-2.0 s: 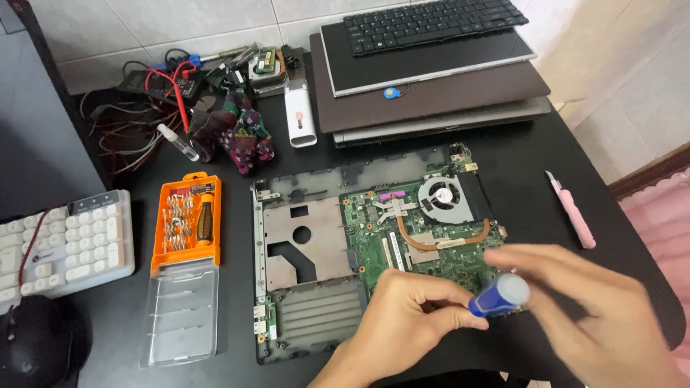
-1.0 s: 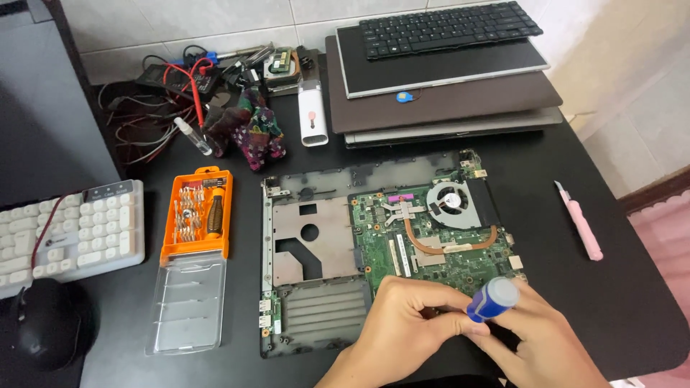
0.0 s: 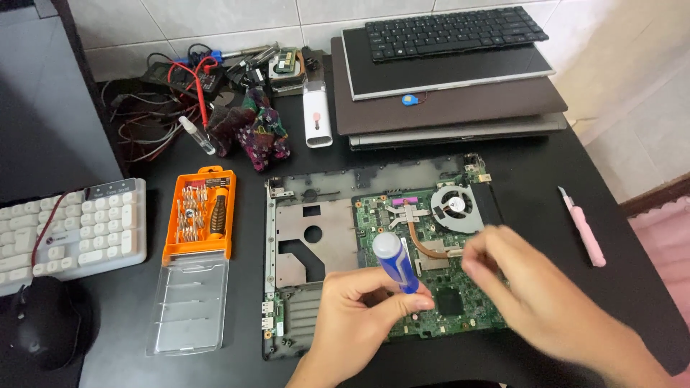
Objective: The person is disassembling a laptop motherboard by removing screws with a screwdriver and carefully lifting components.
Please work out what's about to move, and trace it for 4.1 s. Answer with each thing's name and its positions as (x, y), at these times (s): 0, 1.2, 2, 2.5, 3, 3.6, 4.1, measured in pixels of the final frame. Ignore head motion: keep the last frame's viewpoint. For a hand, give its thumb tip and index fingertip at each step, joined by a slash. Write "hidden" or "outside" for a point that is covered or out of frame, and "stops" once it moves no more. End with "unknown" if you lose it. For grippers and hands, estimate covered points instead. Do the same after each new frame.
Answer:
blue-handled screwdriver: (402, 272) (446, 243) (520, 250) (522, 253) (518, 254) (521, 265) (517, 266)
left hand: (432, 298)/(429, 301) (444, 272)/(446, 272) (504, 265)/(512, 271) (505, 269)/(511, 279) (503, 271)/(508, 283) (499, 275)/(511, 284) (513, 287)/(491, 282)
right hand: (468, 266)/(472, 273) (493, 197)/(466, 179) (540, 246)/(519, 214) (536, 253)/(520, 215) (524, 255)/(514, 216) (529, 275)/(515, 234) (531, 272)/(517, 213)

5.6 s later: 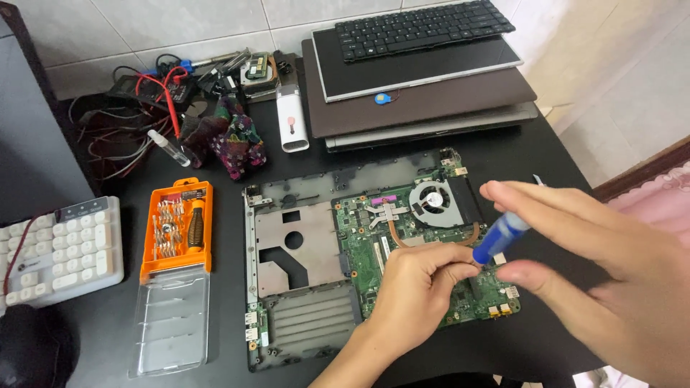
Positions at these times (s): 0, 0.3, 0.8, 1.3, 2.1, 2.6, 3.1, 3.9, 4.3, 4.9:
blue-handled screwdriver: (492, 244) (490, 254) (476, 246) (442, 227) (377, 226) (331, 226) (390, 230) (581, 280) (576, 280) (577, 285)
left hand: (474, 263)/(480, 266) (491, 278)/(470, 276) (482, 270)/(475, 267) (467, 258)/(457, 266) (413, 253)/(409, 252) (363, 253)/(363, 253) (398, 253)/(407, 251) (552, 293)/(574, 301) (553, 293)/(557, 310) (557, 296)/(567, 308)
right hand: (507, 266)/(496, 185) (501, 258)/(478, 212) (486, 255)/(473, 249) (454, 287)/(448, 268) (420, 250)/(411, 246) (345, 184)/(343, 182) (404, 184)/(391, 167) (588, 275)/(578, 231) (576, 277)/(578, 230) (578, 263)/(609, 236)

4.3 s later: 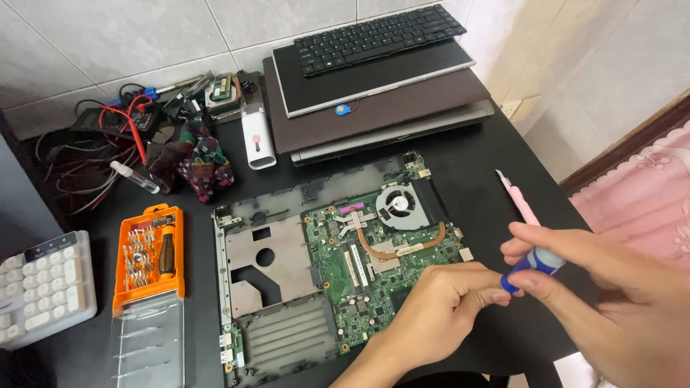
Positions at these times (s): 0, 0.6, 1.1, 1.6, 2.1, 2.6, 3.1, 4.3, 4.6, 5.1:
blue-handled screwdriver: (521, 273) (522, 278) (535, 288) (531, 283) (522, 282) (532, 278) (533, 279) (517, 278) (513, 274) (509, 272)
left hand: (504, 287)/(510, 303) (507, 290)/(519, 300) (505, 296)/(518, 306) (508, 290)/(514, 297) (508, 300)/(517, 289) (521, 303)/(507, 298) (518, 296)/(510, 296) (519, 301)/(502, 294) (505, 290)/(514, 295) (515, 295)/(507, 297)
right hand: (517, 270)/(514, 225) (521, 256)/(542, 228) (530, 277)/(547, 251) (558, 287)/(533, 219) (544, 281)/(525, 255) (528, 279)/(537, 221) (533, 287)/(546, 221) (510, 289)/(529, 253) (537, 275)/(521, 231) (486, 308)/(504, 322)

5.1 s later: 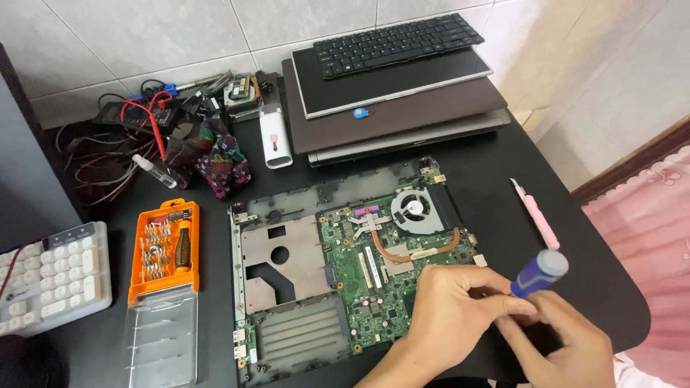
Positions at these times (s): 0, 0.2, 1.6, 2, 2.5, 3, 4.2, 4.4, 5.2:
blue-handled screwdriver: (529, 280) (537, 284) (552, 291) (562, 310) (571, 318) (530, 288) (352, 256) (301, 241) (283, 248)
left hand: (535, 303)/(526, 305) (540, 306)/(524, 307) (523, 297)/(533, 304) (508, 298)/(546, 303) (519, 304)/(534, 313) (507, 292)/(520, 296) (363, 281)/(373, 284) (322, 273)/(331, 270) (292, 286)/(289, 292)
right hand: (501, 316)/(519, 331) (503, 309)/(522, 333) (506, 310)/(516, 330) (512, 313)/(514, 301) (522, 314)/(512, 310) (506, 309)/(509, 306) (502, 296)/(484, 310) (502, 298)/(486, 307) (504, 279)/(512, 299)

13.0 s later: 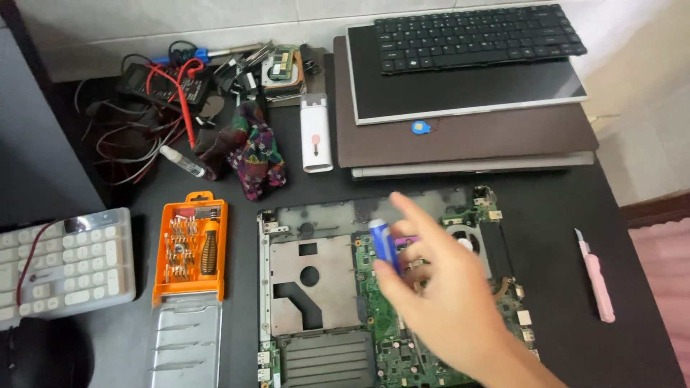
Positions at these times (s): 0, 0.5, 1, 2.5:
blue-handled screwdriver: (389, 262) (516, 256) (649, 279) (591, 305)
right hand: (382, 268)/(394, 196) (517, 245)/(539, 173) (667, 261)/outside (601, 301)/(645, 277)

